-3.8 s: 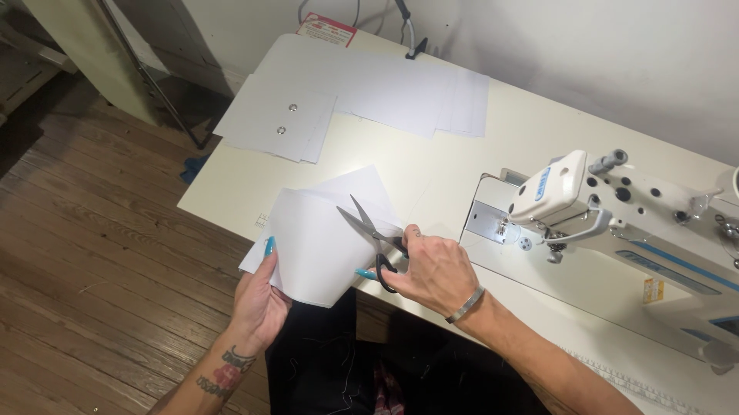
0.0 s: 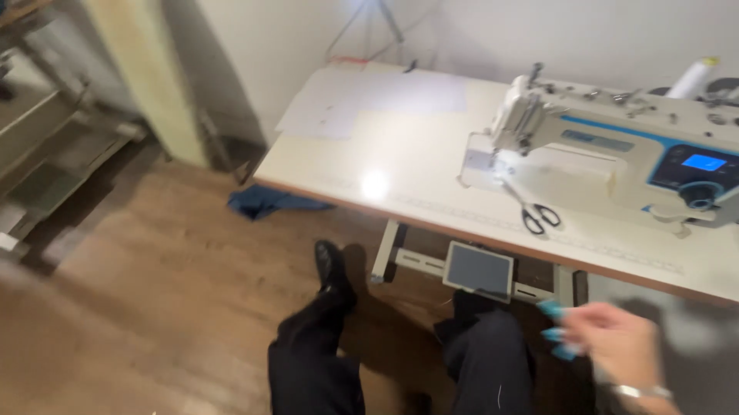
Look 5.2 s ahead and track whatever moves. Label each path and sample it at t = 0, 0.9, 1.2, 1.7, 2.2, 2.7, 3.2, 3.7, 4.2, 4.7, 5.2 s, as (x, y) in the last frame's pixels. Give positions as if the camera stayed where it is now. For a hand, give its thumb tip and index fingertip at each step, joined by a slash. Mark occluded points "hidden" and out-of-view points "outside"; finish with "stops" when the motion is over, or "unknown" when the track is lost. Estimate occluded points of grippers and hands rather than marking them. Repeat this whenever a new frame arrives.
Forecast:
black-handled scissors: (525, 206) (525, 206) (525, 206) (578, 225) (641, 242) (646, 249) stops
long white fabric strip: (387, 90) (387, 90) (387, 90) (387, 90) (388, 90) (446, 120) (433, 162) (420, 194) (397, 181) (427, 129) (406, 177)
white fabric panel with two eyelets: (320, 113) (320, 113) (320, 113) (320, 113) (320, 113) (320, 113) (320, 113) (314, 116) (306, 113) (449, 163) (453, 202)
right hand: (567, 322)/(566, 326) (531, 252)/(538, 228) (556, 237)/(565, 219) (570, 262)/(585, 235) (606, 286)/(628, 249) (542, 254)/(545, 227) (488, 221)/(494, 198) (488, 226)/(489, 196) (474, 210)/(475, 181) (444, 185)/(445, 174) (493, 207)/(498, 196)

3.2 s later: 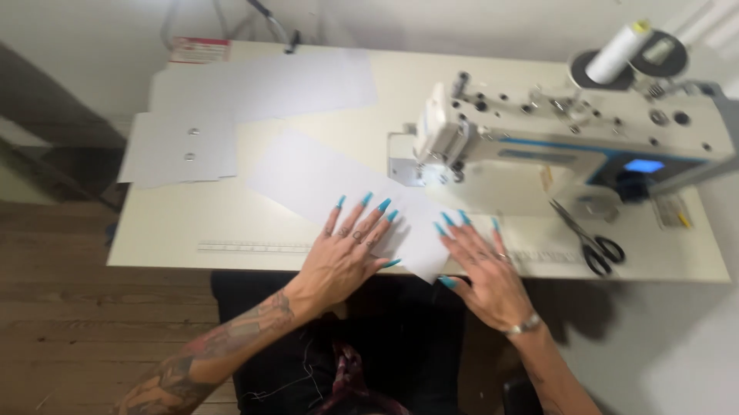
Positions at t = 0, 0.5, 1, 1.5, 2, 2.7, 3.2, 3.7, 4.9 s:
long white fabric strip: (352, 205) (344, 238) (310, 238) (333, 224) (321, 227) (321, 227) (312, 225) (315, 219) (315, 219)
white fabric panel with two eyelets: (179, 145) (166, 146) (154, 138) (374, 227) (386, 231) (383, 226) (426, 269) (405, 249) (377, 225)
left hand: (396, 261)/(392, 218) (207, 179)/(189, 161) (91, 139)/(82, 132) (355, 304)/(367, 278) (289, 259)/(307, 224) (308, 261)/(322, 221) (316, 265)/(329, 211) (365, 250)/(357, 266) (335, 229)/(326, 242)
right hand: (434, 280)/(434, 237) (433, 267)/(427, 225) (414, 256)/(409, 219) (376, 290)/(374, 271) (435, 246)/(437, 225) (434, 272)/(439, 237) (469, 296)/(451, 287) (476, 301)/(483, 240) (430, 237)/(440, 215)

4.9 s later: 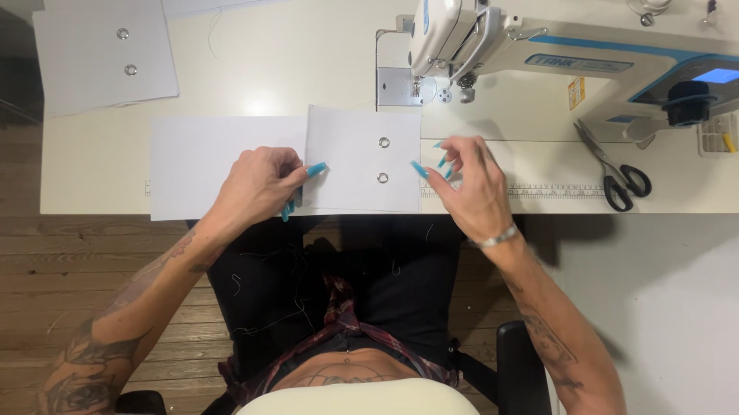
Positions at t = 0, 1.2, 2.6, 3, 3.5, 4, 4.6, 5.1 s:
long white fabric strip: (283, 165) (283, 165) (278, 167) (275, 166) (278, 146) (291, 166) (312, 181) (344, 229)
white fabric panel with two eyelets: (364, 159) (364, 164) (360, 165) (357, 165) (359, 143) (373, 175) (387, 203) (420, 249)
left hand: (309, 170)/(299, 185) (317, 184)/(304, 197) (284, 168)/(279, 140) (327, 209)/(332, 159) (332, 185)/(339, 137) (338, 220)/(352, 170) (325, 221)/(359, 197) (363, 232)/(399, 195)
right hand: (427, 175)/(440, 148) (432, 215)/(418, 184) (426, 213)/(411, 185) (419, 225)/(408, 186) (412, 209)/(399, 172) (429, 235)/(410, 216) (439, 242)/(419, 230) (489, 283)/(463, 267)

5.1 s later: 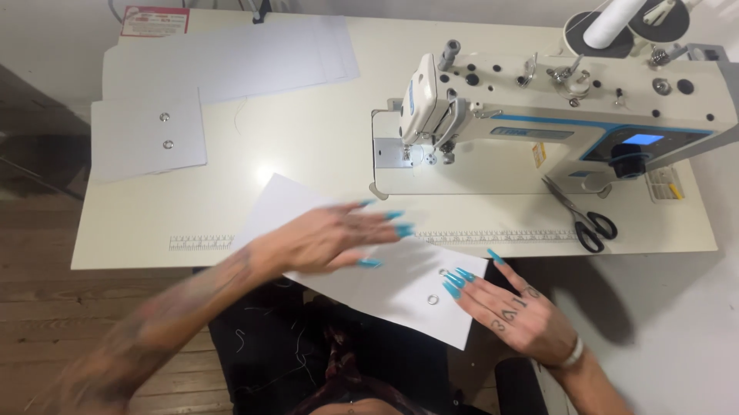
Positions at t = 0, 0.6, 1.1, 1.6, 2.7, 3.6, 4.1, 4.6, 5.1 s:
long white fabric strip: (356, 263) (385, 260) (362, 243) (358, 194) (322, 208) stops
white fabric panel with two eyelets: (421, 281) (437, 273) (417, 257) (401, 232) (386, 208) stops
left hand: (372, 265)/(401, 235) (371, 193)/(397, 174) (359, 295)/(374, 259) (332, 190)/(359, 189) (344, 258)/(357, 203) (353, 238)/(359, 190) stops
right hand: (484, 309)/(460, 296) (493, 304)/(472, 288) (474, 278)/(448, 268) (424, 297)/(412, 274) (448, 214)/(431, 209) (442, 230)/(425, 207) stops

